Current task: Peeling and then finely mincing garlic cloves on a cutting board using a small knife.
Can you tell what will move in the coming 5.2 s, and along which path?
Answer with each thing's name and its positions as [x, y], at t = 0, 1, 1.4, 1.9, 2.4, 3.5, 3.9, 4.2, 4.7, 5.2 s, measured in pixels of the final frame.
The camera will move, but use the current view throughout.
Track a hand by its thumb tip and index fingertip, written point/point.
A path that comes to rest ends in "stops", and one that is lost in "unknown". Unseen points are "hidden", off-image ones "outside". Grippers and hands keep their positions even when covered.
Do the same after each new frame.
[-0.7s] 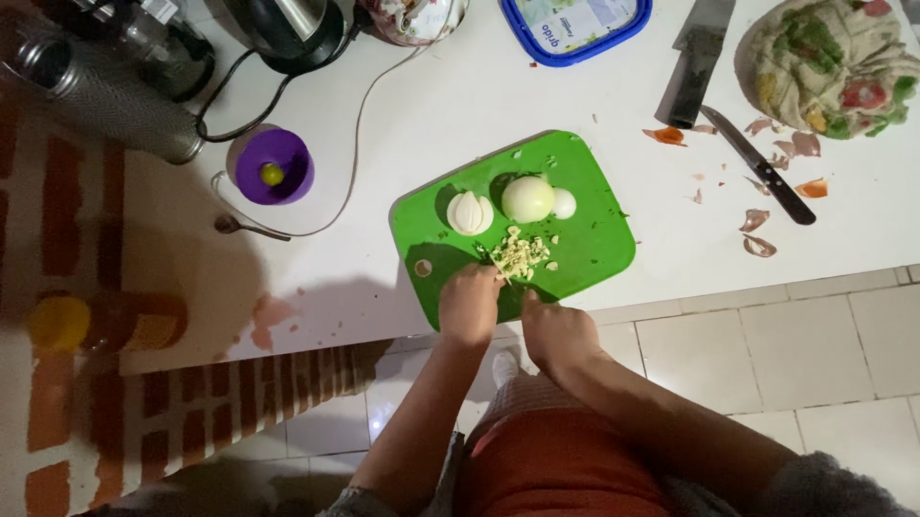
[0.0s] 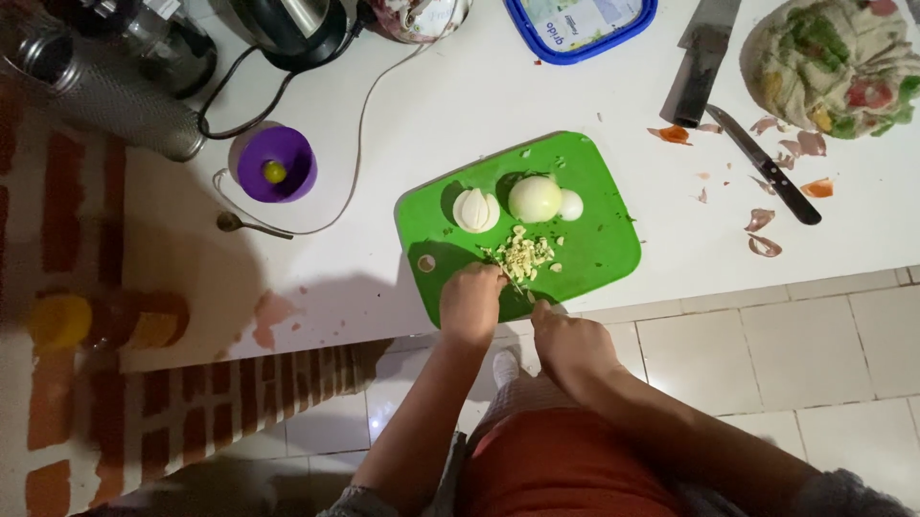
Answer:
small chopping knife: [525, 293] [529, 296] [519, 287] [523, 292] [528, 297] [524, 296] [511, 285] [524, 298] [510, 280] [520, 290]
left hand: [505, 280]/[494, 283] [501, 281]/[494, 282] [503, 279]/[494, 282] [497, 277]/[496, 281] [490, 281]/[491, 285] [484, 284]/[489, 285] stops
right hand: [553, 335]/[549, 310] [552, 334]/[555, 320] [547, 331]/[547, 309] [543, 328]/[545, 310] [544, 332]/[551, 314] [539, 332]/[549, 321] [536, 315]/[537, 306] [538, 330]/[550, 325] [537, 314]/[536, 307] [537, 321]/[545, 314]

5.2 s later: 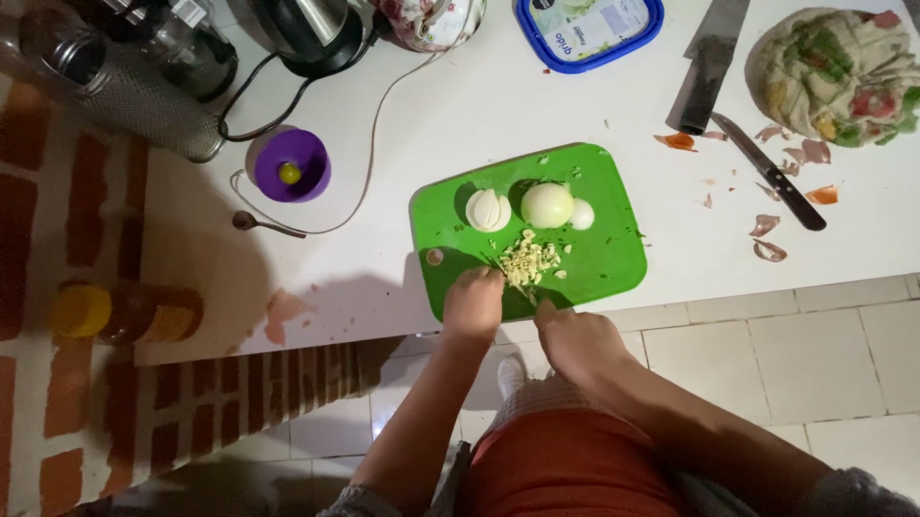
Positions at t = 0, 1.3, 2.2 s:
small chopping knife: [529, 296] [576, 312] [564, 314]
sliced white onion half: [487, 211] [490, 213] [464, 144]
left hand: [487, 291]/[490, 291] [515, 264]/[497, 228] [486, 154]/[462, 118]
right hand: [546, 326]/[554, 320] [584, 324]/[596, 312] [583, 326]/[590, 306]

